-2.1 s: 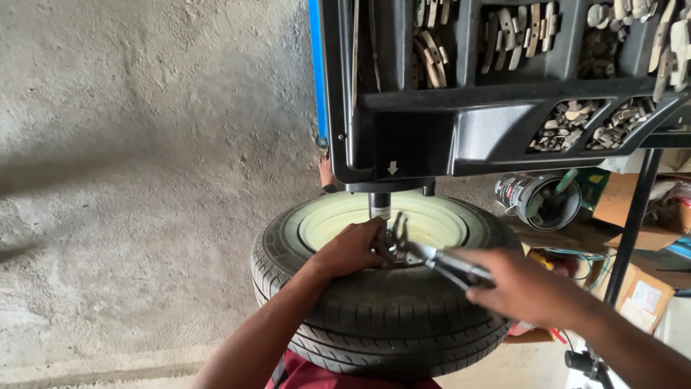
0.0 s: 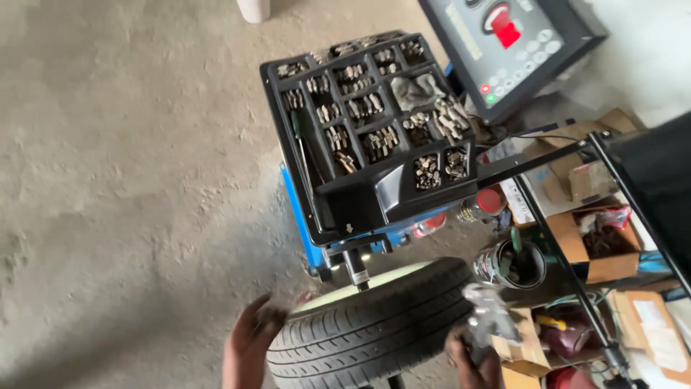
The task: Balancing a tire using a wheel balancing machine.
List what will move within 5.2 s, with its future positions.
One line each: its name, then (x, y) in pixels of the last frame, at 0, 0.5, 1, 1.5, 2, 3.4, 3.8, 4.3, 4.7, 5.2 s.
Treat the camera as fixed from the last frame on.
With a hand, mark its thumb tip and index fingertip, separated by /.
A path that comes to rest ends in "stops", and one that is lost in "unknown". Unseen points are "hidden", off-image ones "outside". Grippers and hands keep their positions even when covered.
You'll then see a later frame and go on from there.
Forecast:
car wheel with black tire: (369, 324) (359, 344) (348, 360) (375, 342) (359, 316) (371, 316) (373, 318) (351, 334) (335, 344) (335, 344)
wheel weight pliers with black handles: (484, 322) (379, 321) (355, 343) (351, 341) (372, 328) (318, 324) (313, 328) outside outside outside
small metal clip-on wheel weight: hidden hidden (221, 333) (272, 290) hidden hidden hidden (274, 294) (325, 352) outside
left hand: (276, 346)/(285, 325) (214, 355)/(219, 347) (224, 329)/(219, 325) (266, 284)/(277, 274) (274, 264)/(279, 260) (274, 291)/(278, 292) (283, 299)/(288, 298) (276, 296)/(280, 292) (321, 366)/(331, 366) outside
right hand: (455, 348)/(450, 343) (388, 350)/(401, 328) (370, 370)/(377, 360) (365, 372)/(376, 356) (379, 358)/(395, 350) (337, 349)/(337, 353) (334, 354)/(332, 356) unknown

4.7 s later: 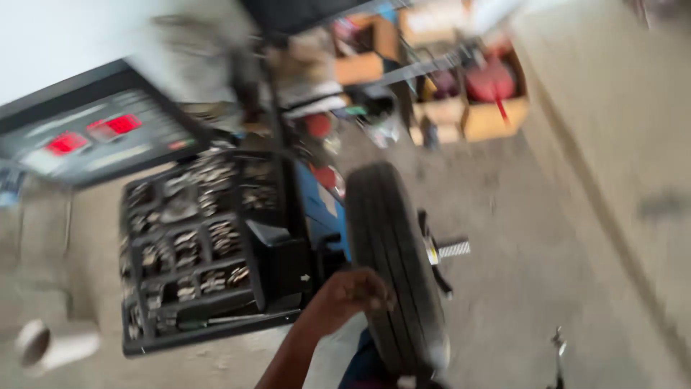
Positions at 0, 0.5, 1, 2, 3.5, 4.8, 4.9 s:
wheel weight pliers with black handles: outside outside outside (476, 363) (487, 344) (413, 339) (416, 330)
small metal clip-on wheel weight: (382, 294) (454, 244) (439, 252) (437, 258) hidden hidden hidden
left hand: (379, 305)/(380, 296) (453, 247)/(455, 240) (433, 256)/(439, 252) (432, 256)/(441, 259) (435, 260)/(440, 261) (428, 259)/(431, 254) (425, 261)/(427, 251)

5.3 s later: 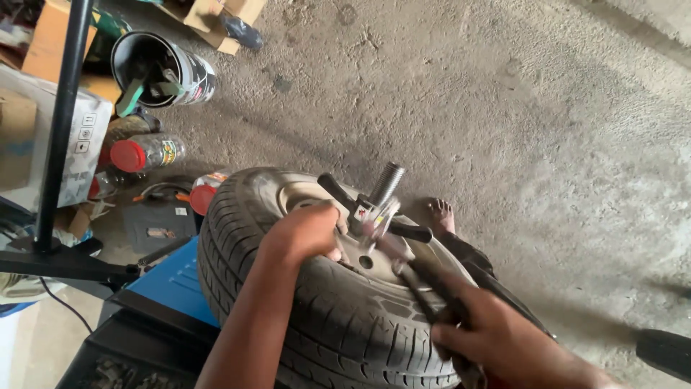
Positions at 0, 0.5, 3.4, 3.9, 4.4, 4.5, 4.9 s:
wheel weight pliers with black handles: (405, 265) (454, 247) outside stops
black wheel guard hood: hidden hidden hidden outside (225, 383) (296, 345) (367, 226)
right hand: (437, 337)/(429, 268) (467, 312)/(469, 254) unknown

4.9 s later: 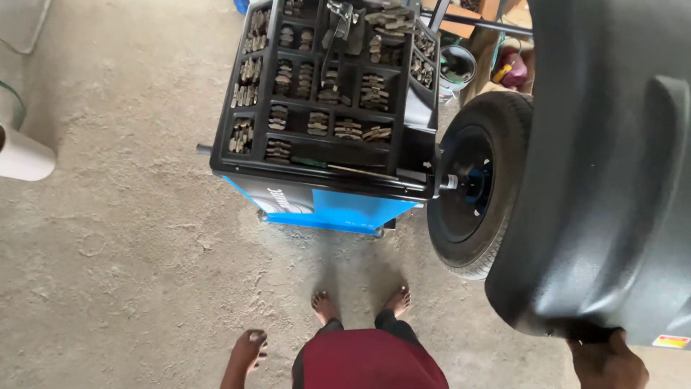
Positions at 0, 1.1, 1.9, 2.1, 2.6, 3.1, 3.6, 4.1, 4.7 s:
black wheel guard hood: (599, 178) (587, 148) stops
green-handled screwdriver: (337, 169) (337, 169) (337, 169) (337, 169) (358, 140) (358, 145) (357, 151) (339, 163) (339, 163)
left hand: (267, 332)/(264, 331) (307, 206)/(306, 196) (338, 171)/(337, 167) (333, 170)/(339, 168) (333, 159)/(337, 154) (339, 159)/(344, 154) (325, 167)/(329, 154) (290, 172)/(296, 160) (268, 173)/(270, 164)
right hand: (622, 331)/(607, 310) (371, 214)/(371, 215) (396, 189)/(398, 190) (403, 190)/(407, 190) (401, 183)/(404, 183) (371, 174)/(372, 171) (380, 181)/(381, 178) (363, 136)/(366, 135) (382, 117)/(384, 115)

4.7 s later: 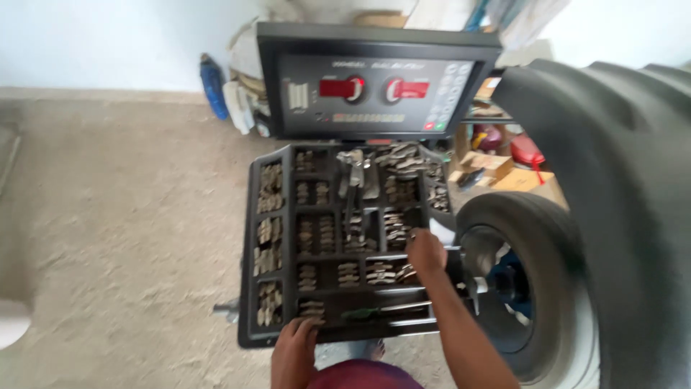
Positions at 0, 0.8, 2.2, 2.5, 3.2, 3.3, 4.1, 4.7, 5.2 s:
black wheel guard hood: (626, 211) (626, 211) (626, 211) (626, 211) (626, 211) (626, 211) (626, 211) (626, 211) outside
left hand: (316, 330)/(315, 319) (310, 327)/(310, 317) (292, 335)/(282, 314) (437, 323)/(442, 276) (314, 364)/(313, 352) (316, 358)/(314, 348) (316, 349)/(317, 338) (374, 357)/(379, 349) (433, 335)/(438, 332)
right hand: (410, 239)/(411, 235) (410, 223)/(410, 220) (427, 178)/(424, 173) (456, 210)/(451, 207) (431, 195)/(434, 194) (426, 198)/(432, 198) (430, 209)/(431, 200) (566, 344)/(559, 334) (658, 373)/(643, 356)

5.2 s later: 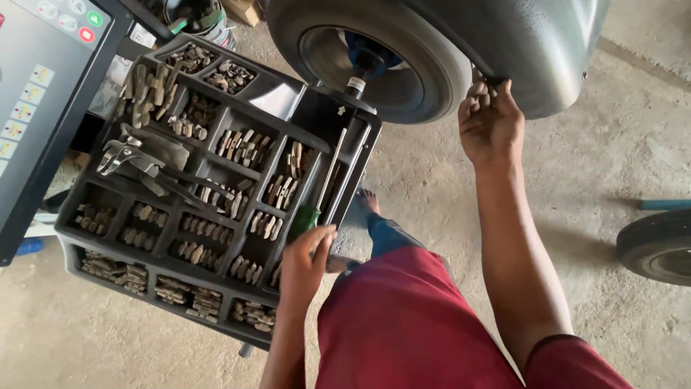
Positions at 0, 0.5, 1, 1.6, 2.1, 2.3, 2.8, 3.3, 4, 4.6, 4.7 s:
black wheel guard hood: (524, 45) outside stops
green-handled screwdriver: (321, 197) (336, 159) (326, 164) (324, 171) (318, 174) (319, 170) (314, 178) (309, 186) (261, 235) stops
left hand: (327, 235)/(331, 226) (330, 174)/(326, 168) (317, 182)/(313, 171) (315, 181)/(311, 175) (311, 184)/(307, 176) (310, 186)/(307, 177) (304, 190)/(301, 183) (294, 207)/(291, 197) (207, 321)/(204, 310) (246, 293)/(200, 286) (213, 280)/(175, 274)
right hand: (510, 82)/(492, 78) (440, 109)/(431, 112) (383, 183)/(361, 170) (348, 256)/(329, 244) (394, 174)/(374, 145) (386, 161)/(379, 114) (383, 165)/(373, 119) (350, 189)/(364, 144) (292, 370)/(279, 341) (318, 320)/(312, 315) (311, 309)/(305, 302)

